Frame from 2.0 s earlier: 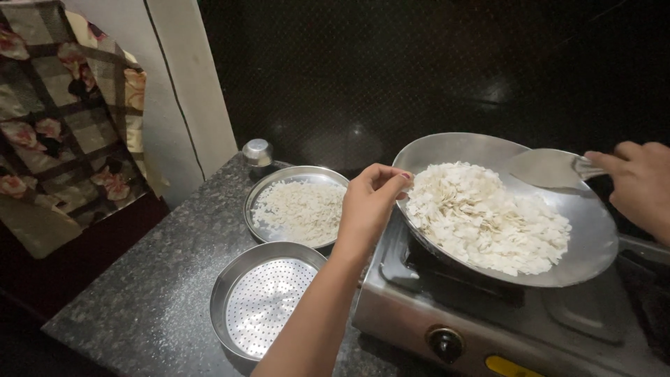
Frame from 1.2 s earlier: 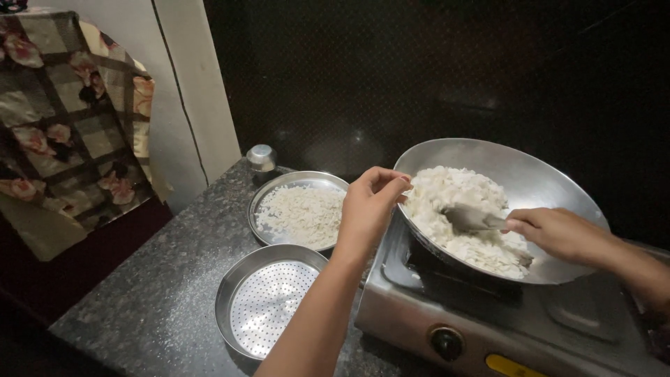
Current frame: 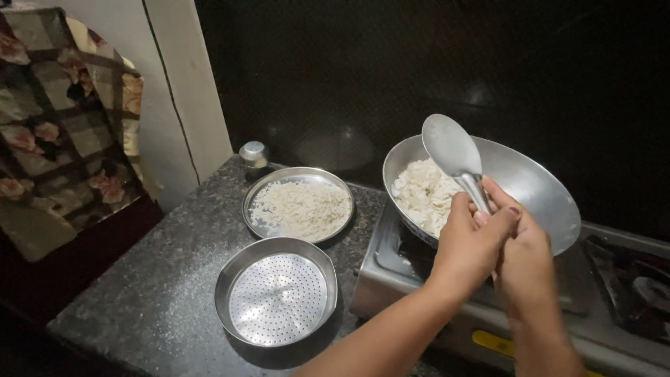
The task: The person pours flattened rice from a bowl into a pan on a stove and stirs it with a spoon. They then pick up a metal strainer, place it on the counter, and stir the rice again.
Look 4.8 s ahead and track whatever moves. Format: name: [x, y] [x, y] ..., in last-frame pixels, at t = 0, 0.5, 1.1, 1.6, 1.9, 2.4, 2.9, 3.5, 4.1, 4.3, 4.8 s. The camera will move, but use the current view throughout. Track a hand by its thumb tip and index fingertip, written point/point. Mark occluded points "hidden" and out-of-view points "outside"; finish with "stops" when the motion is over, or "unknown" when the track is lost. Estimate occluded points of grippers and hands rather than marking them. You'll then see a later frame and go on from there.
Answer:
steel serving spoon: [461, 165] [454, 148] [466, 156] [502, 153] [506, 158] [509, 170] [475, 154] [485, 192] [480, 170] [494, 161] [482, 194]
left hand: [514, 211]/[489, 207] [473, 206]/[458, 212] [464, 217]/[458, 214] [510, 212]/[507, 206] [468, 184]/[458, 181] [408, 161]/[407, 162] [398, 158]/[401, 159] [389, 156]/[393, 158] [393, 161]/[395, 162] [390, 158]/[394, 160] [395, 159]/[399, 160]
right hand: [484, 214]/[485, 183] [462, 217]/[461, 190] [455, 230]/[459, 197] [509, 219]/[500, 193] [545, 194]/[535, 192] [541, 198]/[543, 170] [524, 168]/[504, 159] [521, 189]/[511, 188] [528, 175]/[516, 168] [530, 181]/[529, 164] [530, 193]/[523, 185]

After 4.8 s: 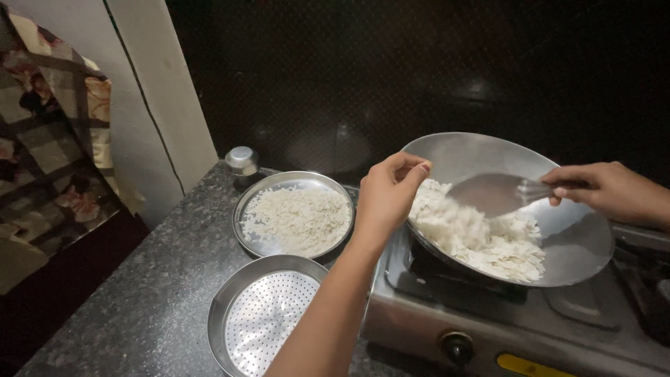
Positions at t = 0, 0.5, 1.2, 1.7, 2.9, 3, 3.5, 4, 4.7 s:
steel serving spoon: [506, 194] [542, 186] [484, 223] [477, 199] [505, 172] [538, 175] [562, 234] [473, 219] [499, 215]
left hand: [425, 166]/[426, 166] [425, 166]/[425, 167] [424, 173]/[423, 172] [418, 170]/[421, 169] [416, 169]/[419, 168] [417, 171]/[420, 169] [416, 173]/[418, 172] stops
right hand: [561, 193]/[551, 183] [589, 199]/[578, 182] [519, 224]/[520, 229] [520, 208]/[515, 218] [575, 191]/[558, 168] [593, 199]/[586, 164] [605, 239]/[599, 223] [509, 226]/[511, 237] [559, 223]/[555, 223]

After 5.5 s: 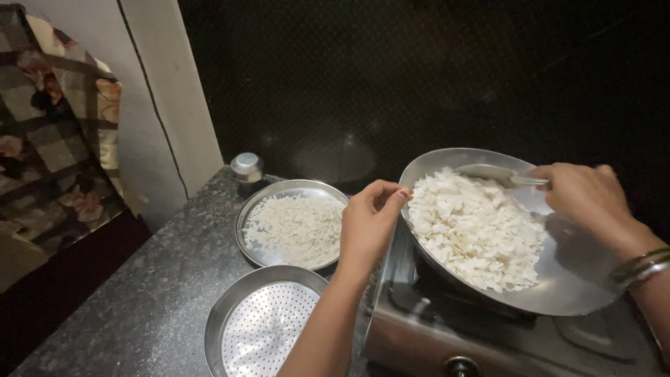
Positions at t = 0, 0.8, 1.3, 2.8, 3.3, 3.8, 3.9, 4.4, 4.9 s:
steel serving spoon: [504, 176] [534, 177] [503, 201] [504, 210] [496, 256] [519, 220] [506, 209] [565, 196] [513, 248]
right hand: [560, 195]/[544, 181] [588, 189]/[573, 184] [545, 207]/[530, 191] [544, 216]/[543, 238] [540, 256]/[540, 264] [556, 235]/[560, 233] [557, 225]/[549, 221] [614, 221]/[604, 192] [530, 255]/[529, 249]

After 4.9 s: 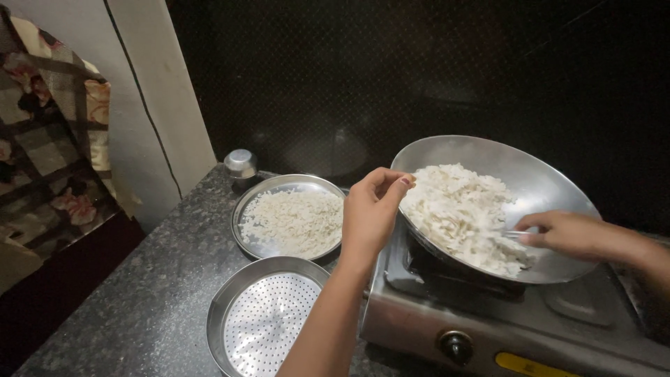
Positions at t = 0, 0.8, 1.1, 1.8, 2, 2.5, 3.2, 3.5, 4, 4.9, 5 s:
steel serving spoon: [509, 234] [508, 201] [457, 216] [530, 221] [478, 219] [523, 218] [532, 186] [530, 174] [457, 180] [519, 186] [524, 200]
left hand: [407, 179]/[410, 178] [410, 181]/[412, 181] [410, 182]/[414, 183] [418, 187]/[420, 187] [421, 188]/[422, 188] [418, 190]/[422, 190] [400, 190]/[405, 188] stops
right hand: [525, 240]/[524, 233] [546, 211]/[553, 212] [500, 224]/[492, 222] [567, 234]/[569, 235] [517, 238]/[514, 237] [561, 241]/[567, 241] [586, 205]/[585, 194] [584, 197]/[579, 178] [503, 180]/[479, 171] [557, 196]/[547, 182] [554, 204]/[544, 196]

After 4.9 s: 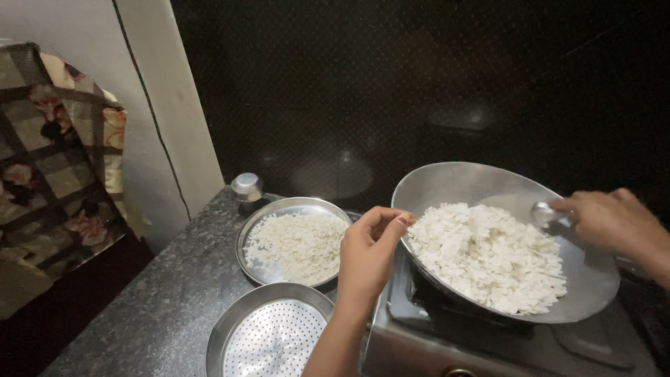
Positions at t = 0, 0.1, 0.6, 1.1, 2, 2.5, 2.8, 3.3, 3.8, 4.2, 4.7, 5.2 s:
steel serving spoon: [529, 212] [535, 226] [490, 238] [533, 204] [480, 243] [482, 222] [467, 265] [528, 244] [543, 188] [479, 190] [504, 258] [518, 200]
left hand: [403, 220]/[410, 219] [401, 219]/[407, 218] [401, 215]/[407, 215] [409, 218]/[415, 218] [404, 217]/[410, 215] [403, 217]/[410, 215] [401, 217]/[408, 216] [402, 219]/[410, 217] [398, 221]/[403, 220] [393, 223]/[400, 222] [396, 226]/[404, 223] [437, 231]/[439, 230]
right hand: [569, 223]/[558, 207] [566, 231]/[555, 222] [519, 237]/[520, 247] [576, 224]/[585, 210] [521, 254]/[524, 265] [535, 247]/[531, 248] [520, 282]/[513, 278] [565, 274]/[567, 249] [609, 204]/[601, 195] [539, 202]/[517, 190] [563, 227]/[524, 236] [587, 243]/[578, 231]

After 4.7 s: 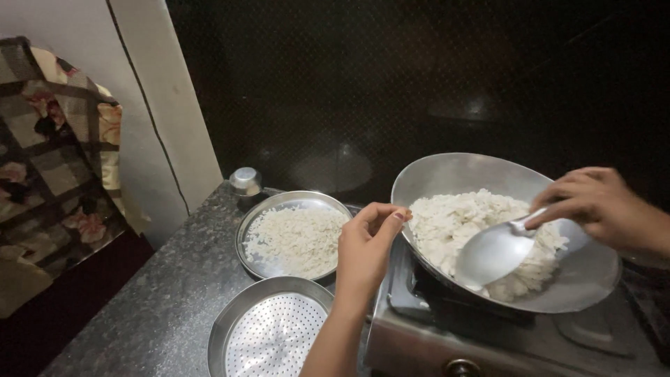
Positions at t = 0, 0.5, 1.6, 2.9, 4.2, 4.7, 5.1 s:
steel serving spoon: [504, 246] [517, 190] [464, 196] [483, 203] [532, 225] [476, 229] [492, 208]
left hand: [399, 214]/[406, 212] [438, 219]/[441, 218] [542, 283]/[522, 280] [562, 302]/[531, 297] [434, 219]/[422, 204] [413, 212]/[404, 202] [410, 214]/[403, 204]
right hand: [561, 215]/[523, 224] [584, 229]/[576, 218] [501, 282]/[482, 256] [528, 312]/[507, 280] [565, 237]/[557, 219] [506, 238]/[509, 243] [534, 215]/[534, 225]

